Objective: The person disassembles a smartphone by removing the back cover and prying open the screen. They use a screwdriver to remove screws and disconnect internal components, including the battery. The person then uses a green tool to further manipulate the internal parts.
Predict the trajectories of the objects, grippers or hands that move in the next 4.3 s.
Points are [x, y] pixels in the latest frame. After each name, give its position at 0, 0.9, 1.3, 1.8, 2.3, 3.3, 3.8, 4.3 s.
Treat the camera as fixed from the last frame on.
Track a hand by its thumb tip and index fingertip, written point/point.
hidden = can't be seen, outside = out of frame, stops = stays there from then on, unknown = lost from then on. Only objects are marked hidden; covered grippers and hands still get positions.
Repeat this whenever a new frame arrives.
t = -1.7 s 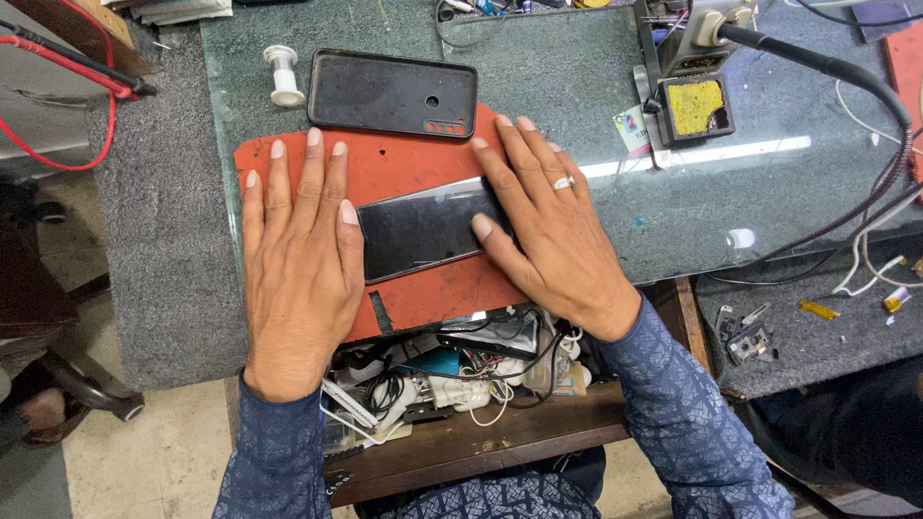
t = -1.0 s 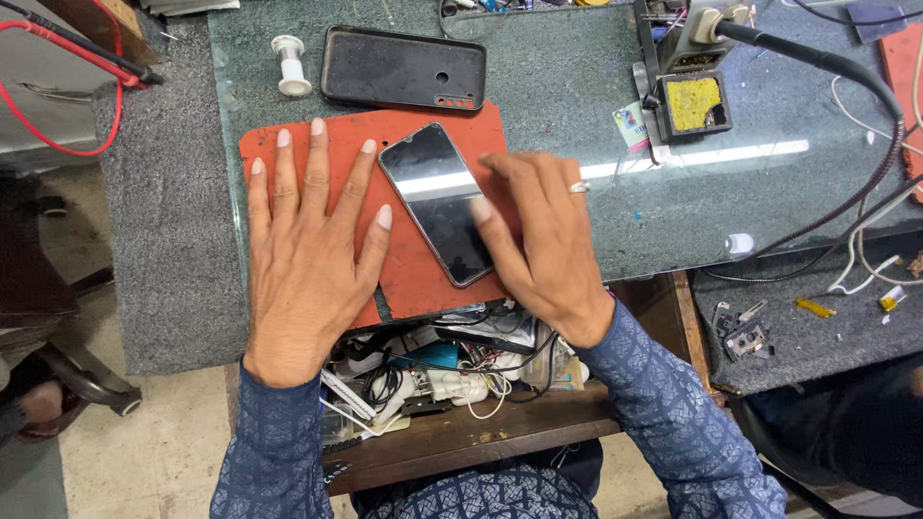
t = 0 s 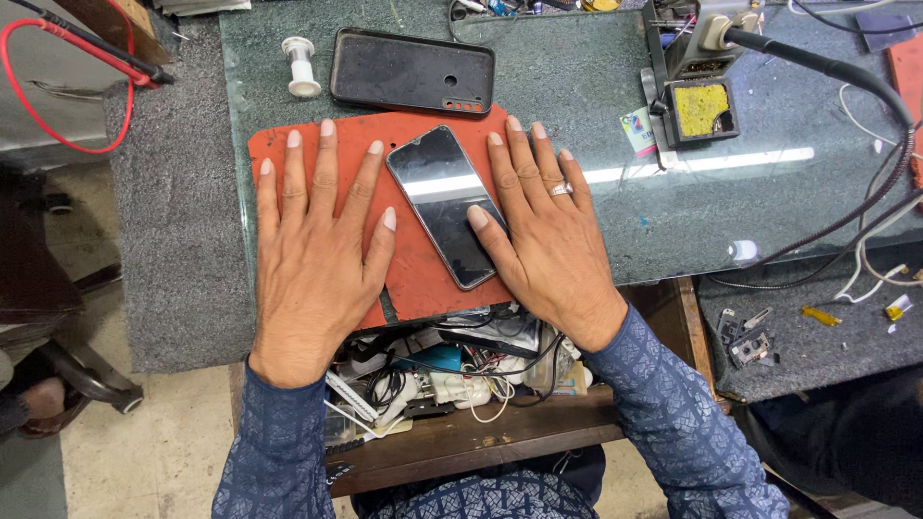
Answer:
smartphone: [448, 206] [448, 206] [448, 206] [449, 205] [498, 165] [408, 190] stops
blue phone back cover: hidden hidden hidden hidden [498, 166] [408, 191] [406, 191] [400, 188]
left hand: [391, 215]/[375, 145] [394, 216]/[375, 143] [394, 215]/[375, 144] [394, 217]/[372, 145] [375, 196]/[351, 139] [389, 175]/[380, 147] [383, 177]/[373, 143] [382, 174]/[371, 137]

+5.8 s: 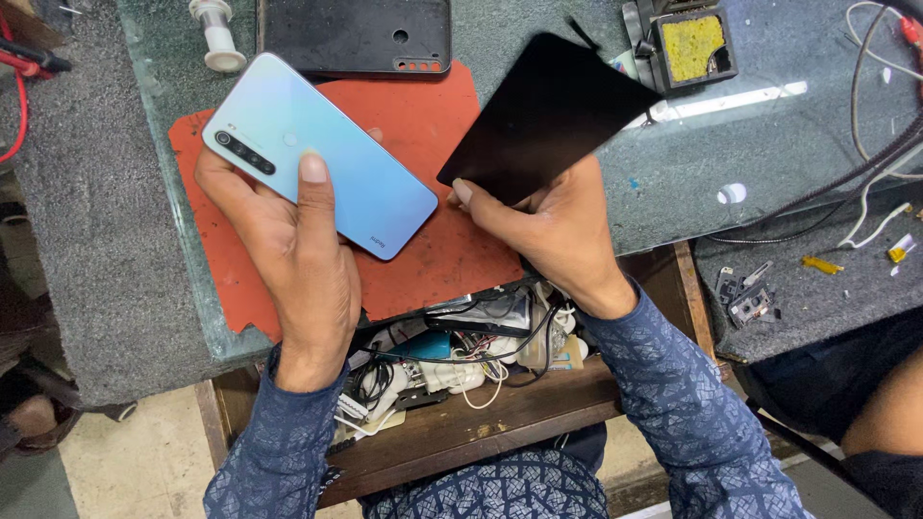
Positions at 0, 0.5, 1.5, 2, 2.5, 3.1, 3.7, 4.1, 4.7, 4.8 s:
smartphone: [320, 156] [327, 152] [322, 153] [359, 152] [400, 168] [407, 169] [425, 160] [424, 159] [437, 157] [439, 154]
blue phone back cover: [320, 156] [327, 152] [322, 153] [359, 152] [400, 168] [407, 169] [425, 160] [424, 159] [437, 157] [439, 154]
thin black prying sheet: [545, 120] [529, 116] [536, 102] [568, 94] [611, 65] [582, 48] [528, 40] [482, 32] [476, 25] [497, 31]
left hand: [316, 155]/[256, 131] [323, 157]/[255, 133] [322, 158]/[248, 121] [391, 186]/[238, 95] [447, 212]/[307, 90] [475, 213]/[321, 109] [470, 214]/[350, 96] [472, 213]/[343, 95] [472, 217]/[368, 98] [470, 213]/[369, 100]
right hand: [464, 194]/[465, 171] [460, 197]/[456, 181] [457, 195]/[456, 181] [460, 184]/[459, 171] [481, 145]/[490, 132] [485, 125]/[499, 121] [485, 91]/[495, 77] [473, 75]/[482, 13] [465, 68]/[481, 18] [487, 79]/[499, 5]

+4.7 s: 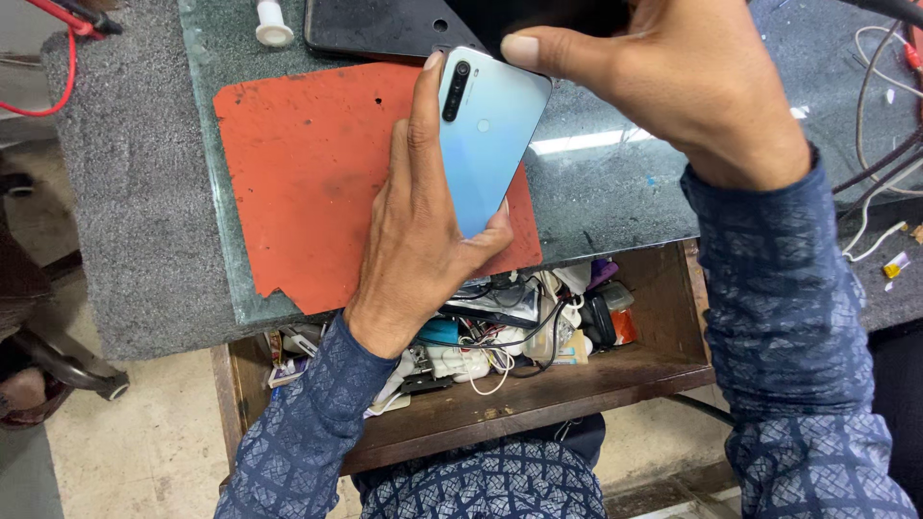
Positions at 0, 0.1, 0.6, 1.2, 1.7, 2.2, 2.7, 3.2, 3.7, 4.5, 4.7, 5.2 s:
smartphone: [482, 138] [484, 136] [494, 145] [505, 147] [473, 121] [462, 125] [462, 127] [468, 133] [424, 123] [419, 146] [426, 148] [439, 143]
blue phone back cover: [482, 138] [484, 136] [494, 145] [505, 146] [469, 121] [456, 125] [456, 127] [463, 133] [419, 121] [423, 151] [430, 153] [434, 154]
thin black prying sheet: [534, 14] [556, 21] [456, 23] [318, 45] [609, 42] [650, 50] [654, 52] [718, 61] [539, 59] [514, 56] [583, 63] [595, 106]
left hand: [504, 201]/[429, 74] [503, 198]/[430, 77] [506, 211]/[439, 77] [504, 219]/[463, 85] [498, 188]/[411, 74] [490, 179]/[406, 113] [492, 178]/[404, 114] [494, 181]/[409, 119] [477, 160]/[317, 59] [395, 183]/[408, 120] [402, 183]/[424, 128] [398, 184]/[413, 141]
right hand: [521, 54]/[537, 10] [543, 64]/outside [490, 37]/[516, 32] [452, 47]/[483, 48] [582, 61]/[588, 36] [572, 67]/[581, 45] [570, 71]/[581, 55] [556, 89]/[577, 75] [480, 119]/[490, 93] [506, 133]/[512, 98] [527, 151]/[533, 122] [525, 174]/[534, 151]

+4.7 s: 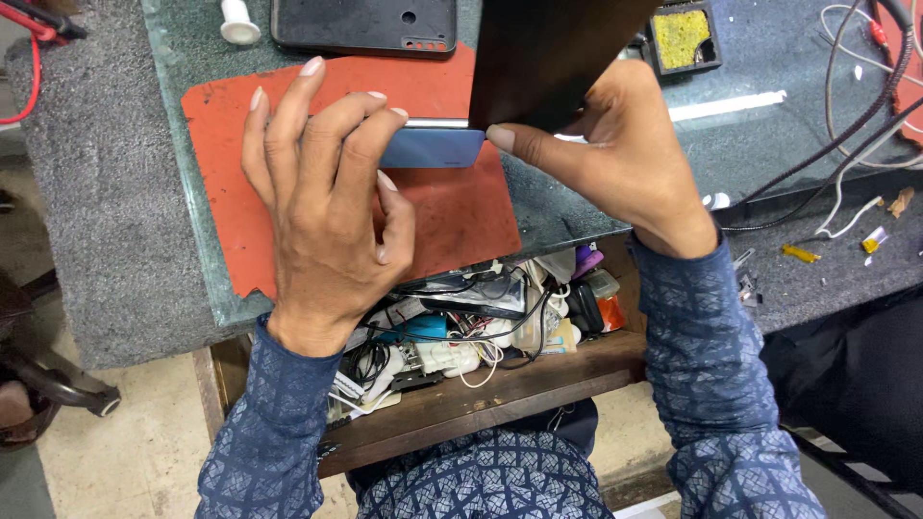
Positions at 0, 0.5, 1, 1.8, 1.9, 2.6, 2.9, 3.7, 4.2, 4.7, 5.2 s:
smartphone: [392, 141] [394, 140] [396, 138] [391, 105] [396, 103] [387, 102] [422, 141] [400, 157] stops
blue phone back cover: [401, 147] [405, 149] [407, 150] [398, 115] [399, 113] [385, 138] [435, 154] [396, 154] [391, 151] [393, 142] [401, 126]
thin black prying sheet: [551, 50] [565, 95] [551, 121] [538, 65] [538, 58] [560, 48] [538, 67] stops
left hand: [375, 179]/[391, 122] [371, 180]/[381, 136] [381, 178]/[385, 132] [438, 158]/[396, 40] [455, 152]/[363, 30] [436, 158]/[366, 44] [421, 207]/[465, 74] [367, 190]/[312, 98] [301, 149]/[281, 119] [294, 122]/[262, 91] [288, 132]/[307, 103]
right hand: [498, 141]/[501, 112] [499, 165]/[506, 141] [490, 170]/[501, 147] [498, 142]/[512, 105] [496, 135]/[514, 91] [543, 84]/outside [551, 76]/[590, 32] [477, 170]/[481, 149] [479, 150]/[492, 105] [485, 129]/[491, 100] [493, 134]/[470, 96]

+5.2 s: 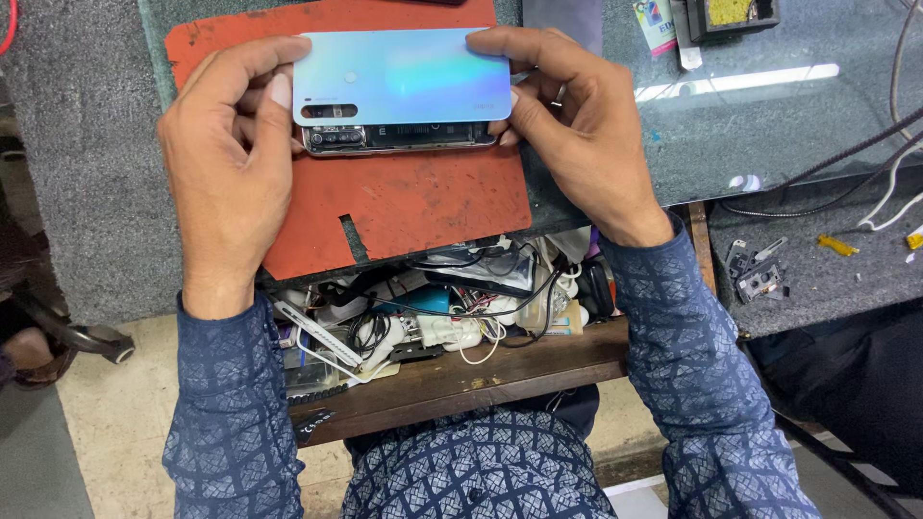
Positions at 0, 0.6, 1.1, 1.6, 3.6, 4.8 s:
blue phone back cover: [402, 78] [395, 63] [401, 53] [410, 42] stops
left hand: [277, 82]/[298, 48] [292, 81]/[297, 47] [326, 106]/[314, 98] [347, 90]/[326, 86] [350, 94]/[336, 94] [298, 58]/outside
right hand: [504, 91]/[481, 46] [499, 78]/[479, 55] [503, 69]/[484, 57] [506, 60]/[495, 75] [506, 62]/[494, 67] [511, 67]/[496, 72]

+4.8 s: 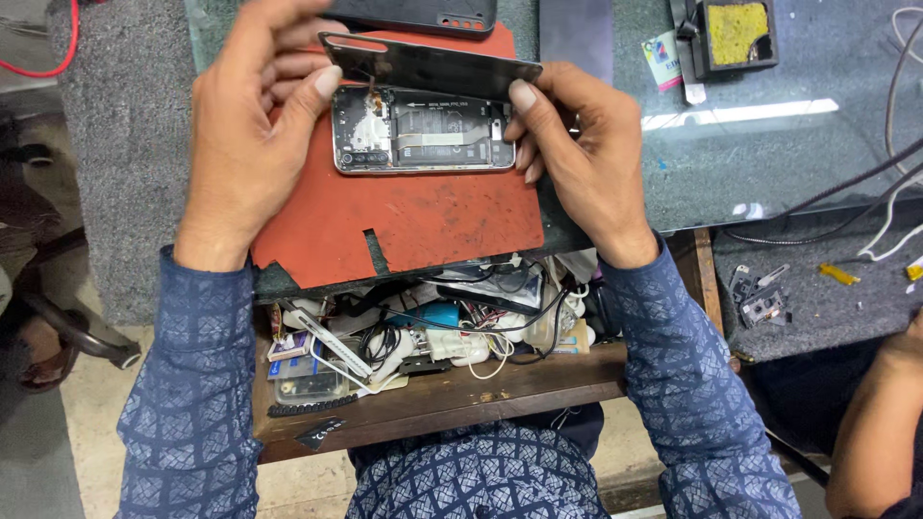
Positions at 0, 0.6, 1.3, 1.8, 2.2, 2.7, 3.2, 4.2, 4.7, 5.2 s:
blue phone back cover: [430, 68] [392, 63] [376, 50] [367, 46] [374, 51] [374, 56] [374, 56] outside outside outside
small metal blade: hidden hidden hidden hidden [381, 100] [363, 113] [359, 113] [533, 78] [553, 59] [550, 59]
left hand: [328, 75]/[322, 15] [293, 65]/[289, 67] [293, 97]/[279, 98] [291, 98]/[275, 99] [299, 106]/[282, 101] [299, 107]/[282, 105] [299, 104]/[283, 108] [224, 11]/outside outside [347, 59]/[339, 45]
right hand: [522, 89]/[508, 93] [464, 168]/[525, 59] unknown

